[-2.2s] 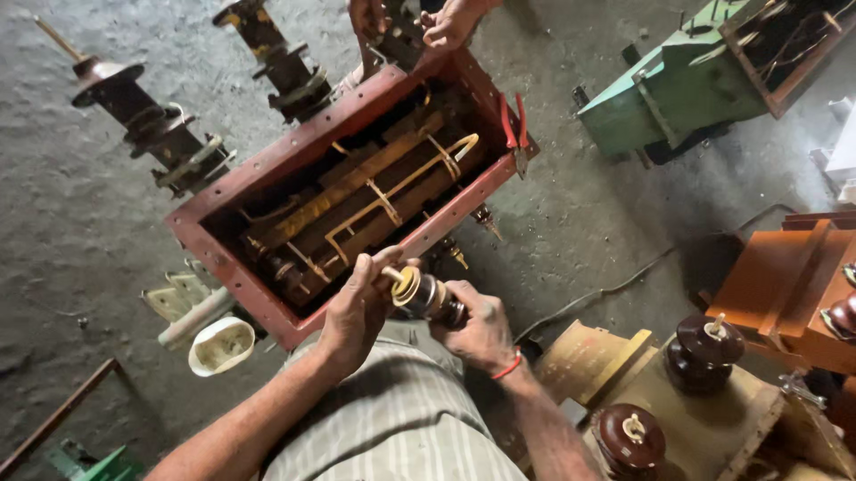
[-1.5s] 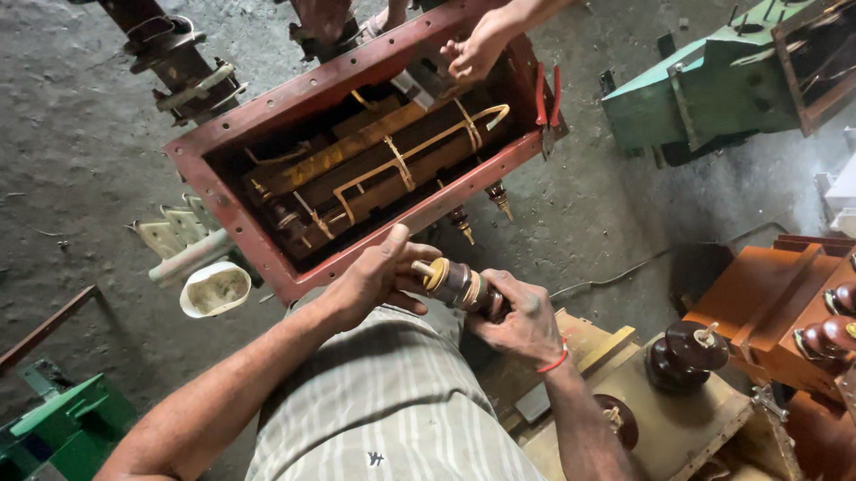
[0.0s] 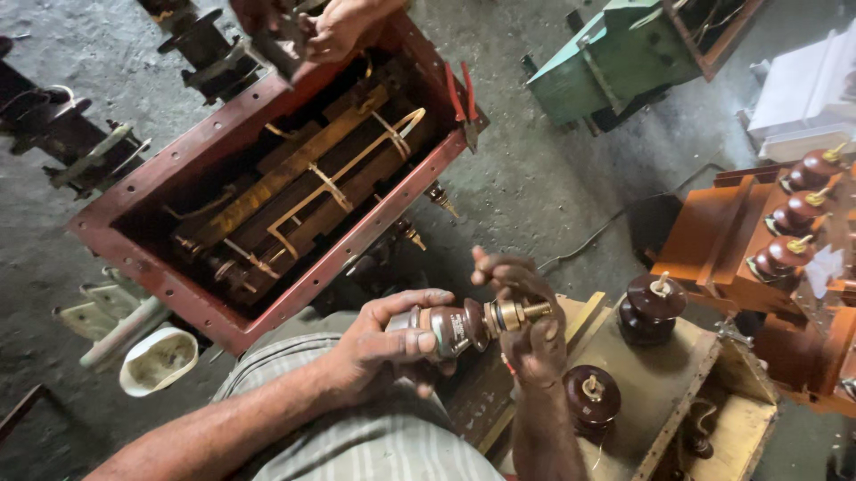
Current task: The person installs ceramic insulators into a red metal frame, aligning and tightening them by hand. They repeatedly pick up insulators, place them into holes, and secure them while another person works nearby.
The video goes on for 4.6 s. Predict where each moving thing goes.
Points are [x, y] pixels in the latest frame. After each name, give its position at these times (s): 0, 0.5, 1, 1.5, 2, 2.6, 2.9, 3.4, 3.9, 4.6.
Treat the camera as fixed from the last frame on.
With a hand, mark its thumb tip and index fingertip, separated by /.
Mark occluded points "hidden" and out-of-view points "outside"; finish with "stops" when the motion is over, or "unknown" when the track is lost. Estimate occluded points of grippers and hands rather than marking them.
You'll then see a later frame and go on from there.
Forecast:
brown ceramic insulator with brass stud: [476, 325] [467, 333] [407, 273] [429, 311] [425, 327] [426, 350] [436, 342] [410, 345] [396, 308] [409, 272]
small brown ceramic collar: [420, 331] [414, 360] [352, 305] [378, 325] [381, 342] [396, 355] [417, 324] [402, 326] [387, 293] [400, 250]
round brass threaded washer: hidden hidden hidden hidden hidden hidden [406, 313] [416, 300] [386, 276] [396, 235]
left hand: [427, 340]/[456, 300] [452, 374]/[447, 330] [387, 321]/[384, 273] [400, 337]/[409, 295] [399, 366]/[414, 319] [388, 396]/[428, 306] [425, 379]/[423, 260] [406, 298]/[422, 317] [382, 280]/[378, 261] [357, 258]/[387, 270]
right hand: [546, 328]/[497, 285] [511, 296]/[470, 277] [525, 320]/[491, 272] [486, 300]/[462, 280] [467, 308]/[453, 311] [444, 348]/[417, 329] [410, 374]/[403, 314] [409, 362]/[382, 352] [373, 322]/[377, 304] [390, 287]/[397, 271]

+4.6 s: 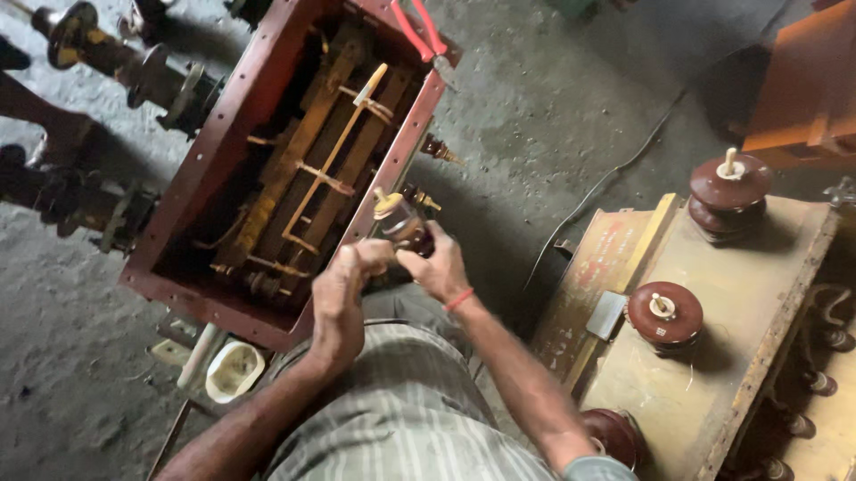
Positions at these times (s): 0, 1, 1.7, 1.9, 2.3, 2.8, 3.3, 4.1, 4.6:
brown ceramic insulator with brass stud: [413, 237] [416, 272] [401, 270] [415, 271] [430, 263] [447, 280] [434, 298] [418, 297] [424, 294]
small brown ceramic collar: [397, 218] [396, 252] [385, 251] [393, 252] [409, 244] [426, 270] [411, 293] [386, 292] [398, 289]
round brass threaded washer: [388, 204] [383, 238] [370, 235] [379, 239] [392, 222] [401, 255] [389, 266] [367, 286] [366, 287]
left hand: [339, 242]/[380, 244] [292, 242]/[328, 228] [328, 250]/[351, 216] [305, 245]/[324, 217] [326, 260]/[342, 228] [393, 274]/[389, 258] [393, 271]/[397, 278] [365, 253]/[381, 276] [372, 263]/[383, 271]
right hand: [397, 257]/[401, 240] [403, 289]/[407, 270] [392, 291]/[394, 268] [404, 291]/[407, 267] [411, 282]/[418, 263] [439, 292]/[443, 264] [439, 311]/[433, 282] [428, 311]/[419, 281] [427, 309]/[415, 281]

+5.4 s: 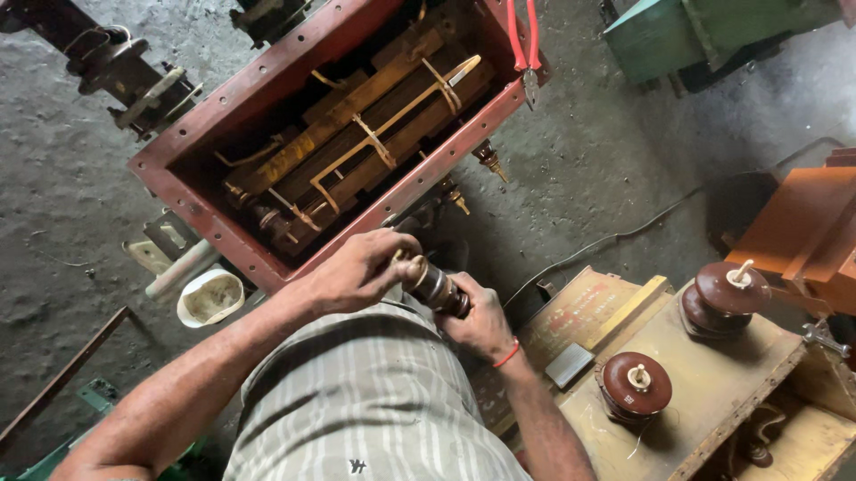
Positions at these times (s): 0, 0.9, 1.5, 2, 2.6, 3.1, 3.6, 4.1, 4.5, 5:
brown ceramic insulator with brass stud: [447, 295] [444, 293] [441, 294] [438, 288] [441, 297] [437, 284] [432, 261] [400, 235] [403, 232] [387, 252]
small brown ceramic collar: [424, 279] [417, 280] [417, 282] [406, 273] [401, 278] [365, 262] [374, 273] [315, 268] [307, 287] [317, 324]
round brass threaded washer: [400, 261] [386, 260] [378, 259] hidden hidden hidden hidden hidden hidden hidden
left hand: [415, 268]/[416, 256] [410, 242]/[403, 263] [388, 227]/[401, 259] [388, 232]/[400, 245] [413, 298]/[423, 266] [373, 277]/[395, 247] [367, 273]/[386, 258] [309, 256]/[319, 244] [303, 277]/[305, 265] [305, 318]/[306, 302]
right hand: [438, 312]/[439, 282] [438, 307]/[447, 273] [436, 307]/[441, 276] [441, 307]/[448, 277] [430, 316]/[444, 278] [422, 304]/[449, 252] [418, 273]/[433, 241] [394, 253]/[399, 247] [382, 235]/[393, 215] [376, 247]/[384, 245]

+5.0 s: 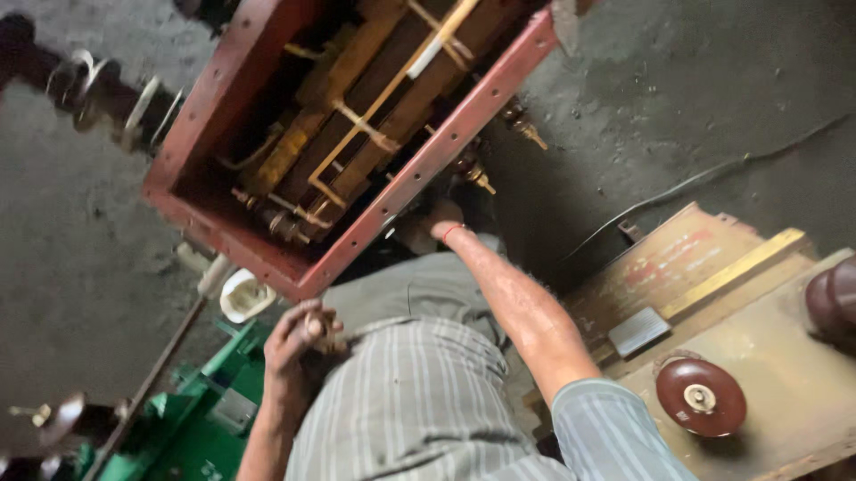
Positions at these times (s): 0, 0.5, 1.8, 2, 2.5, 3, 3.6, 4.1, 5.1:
brown ceramic insulator with brass stud: [417, 222] [434, 207] [436, 211] [436, 211] [436, 211] [436, 211] hidden hidden [466, 221]
small brown ceramic collar: [324, 331] [313, 284] [316, 299] [314, 301] [308, 268] [377, 185] hidden hidden hidden
round brass threaded washer: hidden hidden [321, 291] [317, 293] hidden hidden [330, 226] [358, 182] [380, 190]
left hand: [309, 330]/[314, 306] [305, 284]/[313, 258] [308, 289]/[320, 270] [303, 290]/[315, 271] [287, 261]/[308, 237] [347, 181]/[372, 186] [326, 226]/[330, 210] [361, 173]/[362, 169] [402, 165]/[392, 167]
right hand: [406, 214]/[418, 208] [421, 216]/[435, 187] [383, 195]/[411, 186] [374, 199]/[410, 187] [361, 184]/[404, 170] [368, 200]/[377, 178] [388, 174]/[395, 152] [398, 184]/[416, 183] [464, 232]/[470, 215]

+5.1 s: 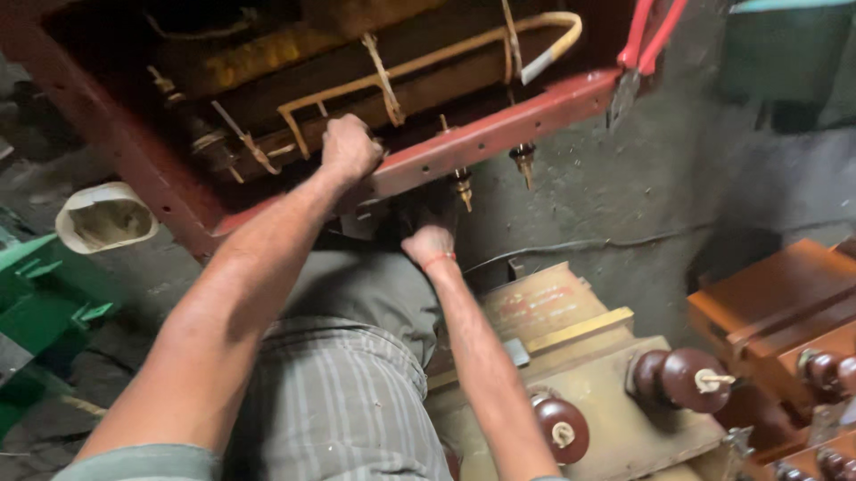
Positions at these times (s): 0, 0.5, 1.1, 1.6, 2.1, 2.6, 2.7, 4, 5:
brown ceramic insulator with brass stud: [407, 218] [381, 233] [383, 254] [394, 261] [391, 260] [388, 253] [388, 254] [381, 236] [379, 238]
round brass threaded washer: [347, 154] [354, 163] [357, 175] [374, 175] [374, 174] [372, 170] [371, 170] [364, 170] [361, 170]
left hand: [383, 140]/[370, 136] [363, 164]/[351, 154] [349, 178]/[345, 170] [364, 179]/[359, 171] [365, 178]/[362, 171] [365, 176]/[359, 166] [363, 175]/[359, 164] [358, 175]/[361, 157] [361, 174]/[361, 165]
right hand: [407, 230]/[417, 215] [392, 241]/[402, 228] [407, 247]/[393, 238] [414, 253]/[400, 250] [411, 256]/[395, 257] [408, 253]/[392, 249] [407, 257]/[392, 253] [413, 249]/[392, 251] [407, 253]/[391, 252]

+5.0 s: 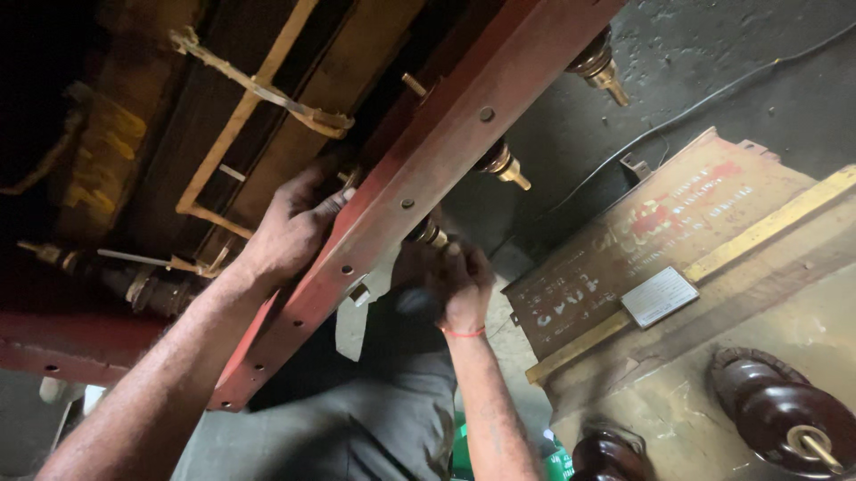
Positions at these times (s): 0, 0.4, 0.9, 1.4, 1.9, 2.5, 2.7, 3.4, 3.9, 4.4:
brown ceramic insulator with brass stud: [428, 232] [431, 232] [436, 234] [440, 239] [439, 238] [433, 237] [432, 236] [422, 238] [427, 241] [446, 250]
round brass threaded washer: [350, 180] [354, 182] [360, 181] [364, 182] [364, 182] [360, 186] hidden hidden hidden [368, 196]
left hand: [349, 191]/[351, 171] [353, 190]/[357, 164] [361, 191]/[362, 152] [364, 193]/[365, 154] [363, 192]/[369, 164] [361, 188]/[369, 168] [358, 185]/[365, 178] [346, 176]/[339, 186] [348, 182]/[336, 194] [358, 211]/[352, 190]
right hand: [465, 244]/[446, 249] [464, 249]/[446, 250] [475, 243]/[443, 250] [470, 244]/[454, 255] [479, 238]/[453, 259] [459, 247]/[449, 248] [450, 255]/[442, 243] [467, 238]/[442, 264] [462, 237]/[442, 246] [469, 242]/[448, 240]

